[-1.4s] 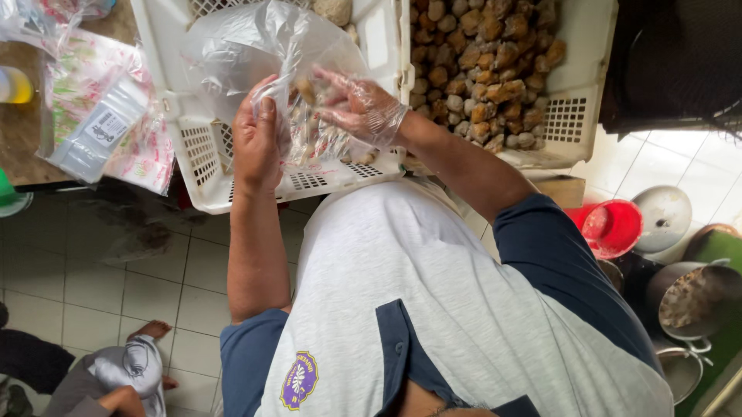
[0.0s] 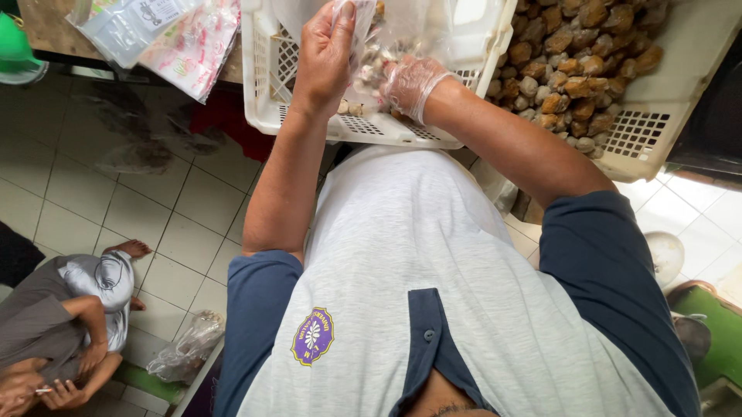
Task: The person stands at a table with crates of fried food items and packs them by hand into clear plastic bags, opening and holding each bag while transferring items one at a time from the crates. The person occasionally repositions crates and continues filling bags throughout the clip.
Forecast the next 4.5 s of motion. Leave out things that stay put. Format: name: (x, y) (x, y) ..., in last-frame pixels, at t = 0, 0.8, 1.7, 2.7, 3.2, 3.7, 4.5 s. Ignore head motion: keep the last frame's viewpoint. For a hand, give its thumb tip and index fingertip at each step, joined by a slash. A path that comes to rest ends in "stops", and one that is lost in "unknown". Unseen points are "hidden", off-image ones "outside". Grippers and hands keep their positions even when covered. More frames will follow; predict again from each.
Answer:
left hand: (349, 9)/(371, 10) outside/(368, 29) (331, 44)/(354, 28) (347, 77)/(345, 71) (347, 73)/(339, 40) (335, 62)/(341, 54) (319, 79)/(323, 70)
right hand: (396, 102)/(392, 96) (411, 84)/(419, 83) (386, 57)/(397, 24) (571, 113)/(580, 98) (545, 45)/(543, 38) (492, 84)/(487, 62) (484, 87)/(486, 68)

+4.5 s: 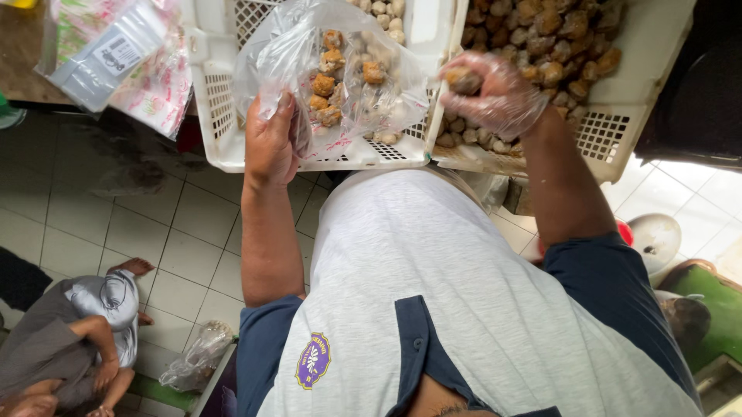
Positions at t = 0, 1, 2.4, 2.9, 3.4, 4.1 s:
left hand: (284, 105)/(288, 96) (279, 92)/(283, 104) (266, 92)/(276, 90) (264, 95)/(280, 91) (270, 94)/(284, 89) (282, 91)/(298, 100)
right hand: (443, 103)/(445, 83) (394, 83)/(386, 65) outside (480, 10)/outside unknown

